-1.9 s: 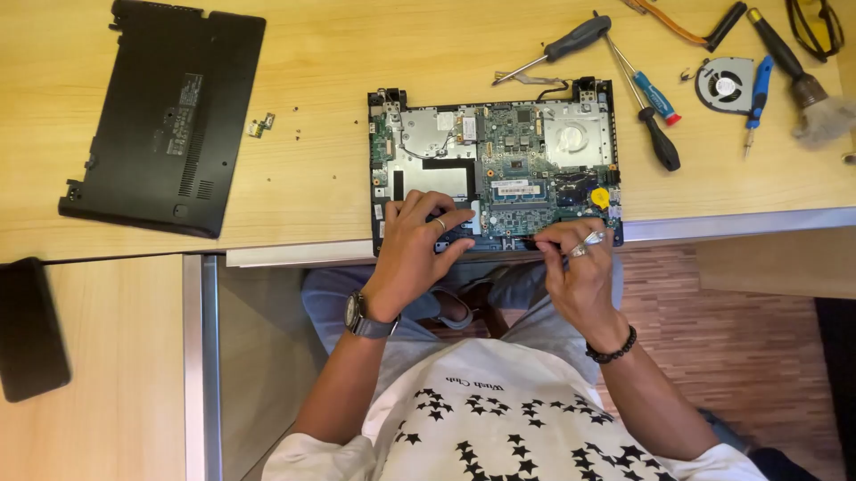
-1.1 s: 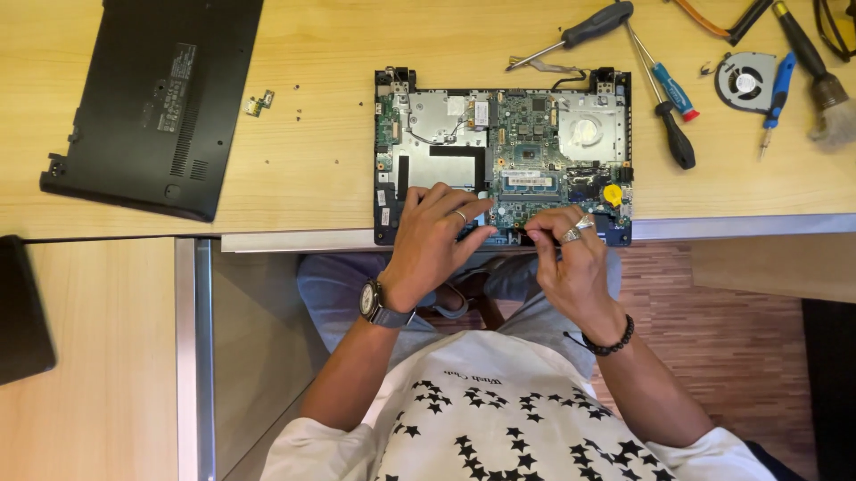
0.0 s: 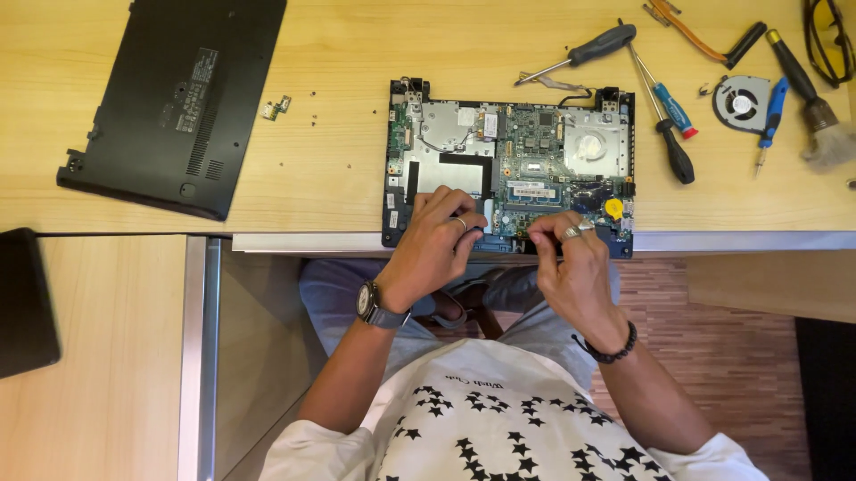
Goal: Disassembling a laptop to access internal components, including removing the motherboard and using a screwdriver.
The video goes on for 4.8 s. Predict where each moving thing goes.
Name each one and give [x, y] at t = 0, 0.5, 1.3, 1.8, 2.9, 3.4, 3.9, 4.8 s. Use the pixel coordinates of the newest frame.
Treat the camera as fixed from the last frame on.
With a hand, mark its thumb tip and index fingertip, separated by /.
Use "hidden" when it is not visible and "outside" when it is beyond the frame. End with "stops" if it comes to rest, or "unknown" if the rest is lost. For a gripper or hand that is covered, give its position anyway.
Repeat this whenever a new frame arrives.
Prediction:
left hand: [480, 232]/[484, 229] [471, 231]/[478, 234] [488, 237]/[487, 221] [481, 228]/[482, 223] [469, 226]/[468, 228] [462, 227]/[466, 224] [473, 231]/[476, 226] [518, 238]/[500, 210]
right hand: [536, 232]/[535, 236] [538, 271]/[558, 248] [524, 226]/[523, 226] [559, 247]/[561, 243] [525, 242]/[531, 239] [517, 243]/[521, 244] [500, 244]/[504, 242] [534, 237]/[540, 234]

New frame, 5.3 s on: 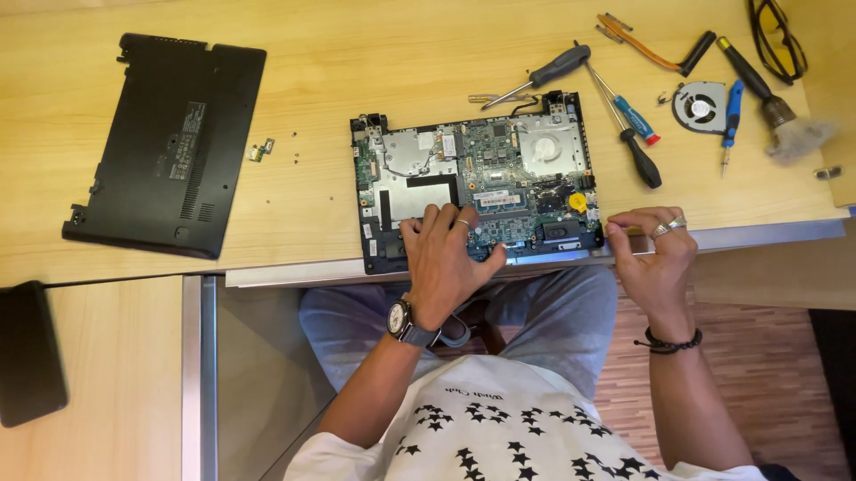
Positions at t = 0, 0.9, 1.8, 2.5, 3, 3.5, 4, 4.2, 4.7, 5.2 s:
green laptop motherboard: [512, 184] [512, 184] [514, 180] [513, 182] [512, 177] [509, 169] [512, 175] [511, 176] [562, 132] [475, 58]
left hand: [498, 245]/[474, 231] [479, 248]/[479, 227] [485, 250]/[475, 233] [463, 244]/[471, 247] [464, 243]/[464, 239] [468, 244]/[463, 250] [444, 223]/[444, 224] [429, 173]/[419, 134] [440, 146]/[442, 142] [403, 263]/[397, 235]
right hand: [610, 225]/[613, 223] [503, 255]/[510, 255] [506, 234]/[505, 237] [508, 252]/[512, 251] [490, 235]/[495, 232] [493, 227]/[499, 226] [498, 236]/[519, 144] [500, 224]/[523, 137] [549, 112]/[578, 125] [459, 25]/[491, 54]

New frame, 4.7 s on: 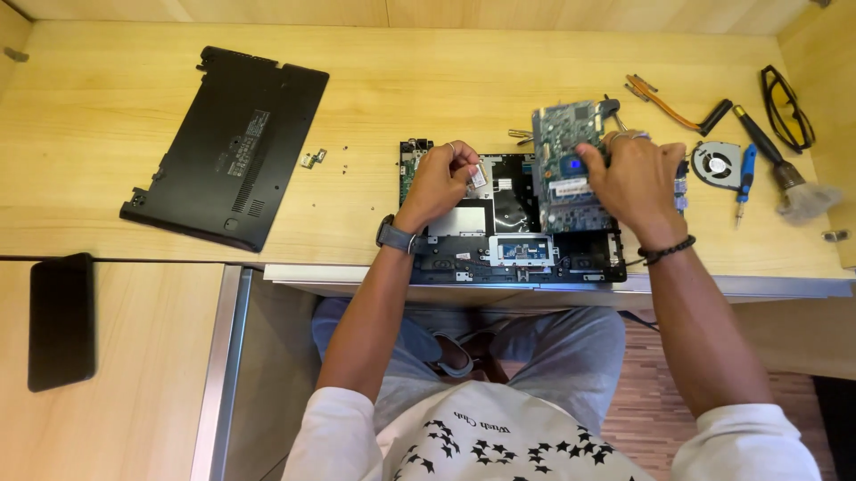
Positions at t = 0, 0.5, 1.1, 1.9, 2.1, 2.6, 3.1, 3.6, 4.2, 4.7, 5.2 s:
green laptop motherboard: [588, 170] [514, 98] [513, 107] stops
black-handled screwdriver: [660, 196] [660, 196] [660, 196] [660, 196] [660, 196] [660, 196] [660, 196] [707, 191] [820, 230] [782, 214] [773, 199]
left hand: [476, 170]/[478, 167] [434, 273]/[430, 246] [429, 266]/[431, 246] [432, 268]/[424, 250] [431, 266]/[426, 251] [434, 264]/[426, 251] [432, 262]/[425, 249] [441, 267]/[430, 249] [584, 277]/[585, 250] [592, 267]/[597, 253] [592, 268]/[596, 253]
right hand: [579, 150]/[603, 164] [504, 68]/[530, 96] [556, 94]/[565, 75] [606, 268]/[605, 252] [593, 274]/[594, 252] [586, 268]/[591, 254] [626, 204]/[629, 191] [717, 195]/[715, 192] outside/[841, 219] [822, 219]/[796, 201] [809, 217]/[778, 186]

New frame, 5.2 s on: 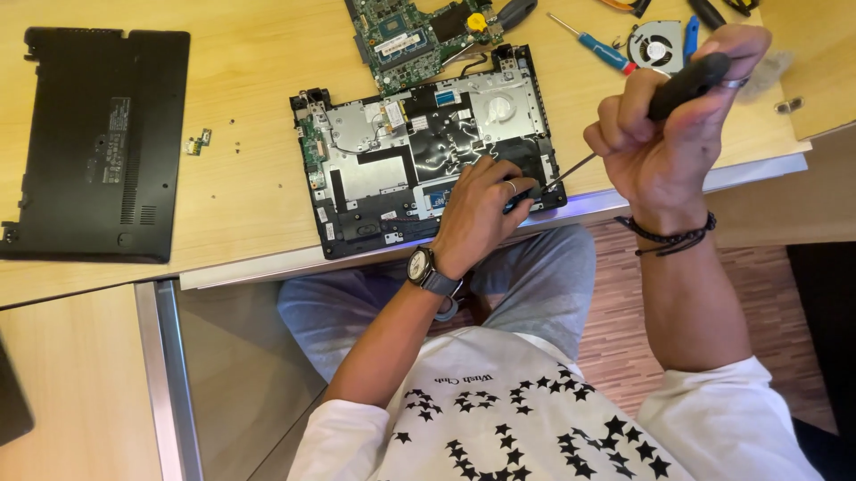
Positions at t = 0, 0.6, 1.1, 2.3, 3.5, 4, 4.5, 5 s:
black-handled screwdriver: [675, 92] [661, 89] [679, 78] [680, 74] [560, 198] [606, 129] [693, 106] [687, 97]
left hand: [531, 201]/[532, 182] [531, 201]/[532, 184] [530, 203]/[532, 185] [534, 202]/[534, 179] [527, 202]/[529, 184] [545, 208]/[549, 187] [540, 201]/[539, 185] [542, 200]/[542, 183]
right hand: [717, 109]/[688, 72] [706, 92]/[648, 82] [707, 111]/[658, 75] [660, 85]/[614, 108] [570, 203]/[559, 193] [626, 153]/[629, 124] [667, 129]/[651, 117] [661, 126]/[642, 113]

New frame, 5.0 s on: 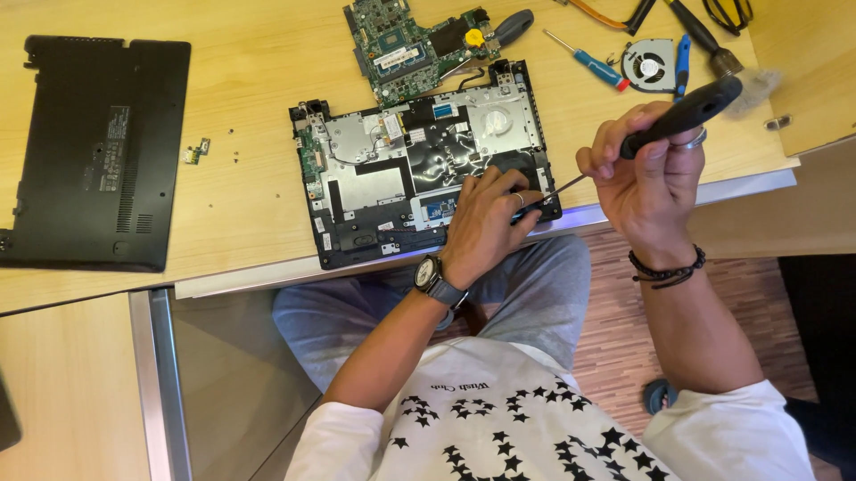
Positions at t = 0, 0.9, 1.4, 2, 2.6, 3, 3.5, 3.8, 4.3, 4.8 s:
black-handled screwdriver: [675, 120] [648, 112] hidden hidden hidden [409, 129] [231, 230] [151, 295] [311, 299] [327, 299]
tiny black screw: hidden hidden hidden hidden hidden [587, 142] [583, 115] stops
left hand: [538, 212]/[537, 195] [548, 184]/[562, 114] [650, 86]/[602, 109] [587, 147]/[633, 94] [551, 158]/[582, 122] [401, 128]/[378, 83] [202, 247]/[163, 201] [134, 303]/[125, 266] [405, 255]/[401, 220] [410, 248]/[407, 223]
right hand: [652, 143]/[634, 130] [646, 130]/[586, 130] [576, 156]/[568, 151] [553, 200]/[550, 201] [550, 195]/[552, 195] [600, 143]/[600, 144] [490, 189]/[484, 180] [481, 227]/[473, 197] [500, 216]/[498, 194] [508, 217]/[509, 205]

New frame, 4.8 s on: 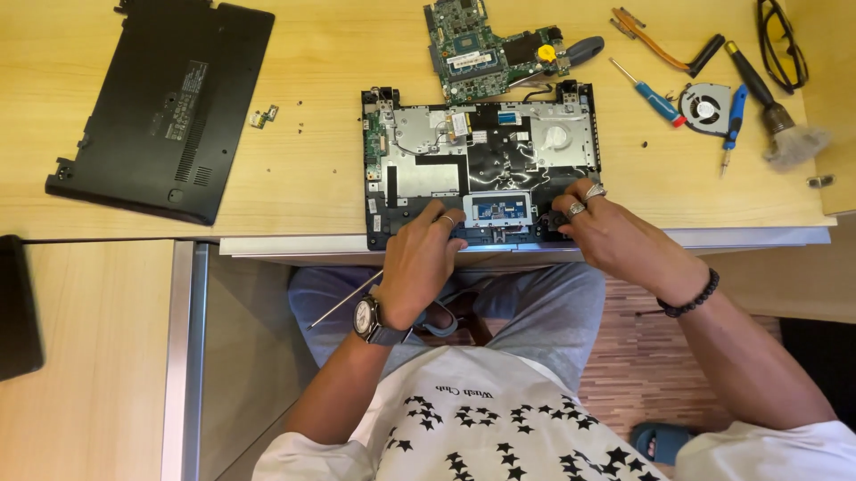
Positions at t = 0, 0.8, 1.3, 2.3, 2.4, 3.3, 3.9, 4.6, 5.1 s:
black-handled screwdriver: [372, 279] [373, 282] [389, 263] [422, 224] [422, 222] [422, 224] [454, 218] [419, 253] [419, 299]
small black speaker module: [556, 219] [578, 219] [554, 183] [544, 155] [548, 156] [558, 160] [567, 191] [569, 223] [463, 202]
left hand: [461, 243]/[461, 219] [461, 244]/[461, 223] [443, 223]/[453, 220] [424, 217]/[428, 220] [427, 217]/[430, 219] [437, 210]/[435, 212] [478, 203]/[488, 199] [457, 237]/[463, 232] [447, 289]/[445, 281]
right hand: [558, 229]/[561, 218] [572, 222]/[573, 224] [553, 185]/[541, 175] [542, 161]/[544, 134] [544, 161]/[547, 139] [552, 164]/[551, 152] [559, 196]/[560, 181] [558, 233]/[584, 202] [470, 188]/[456, 173]

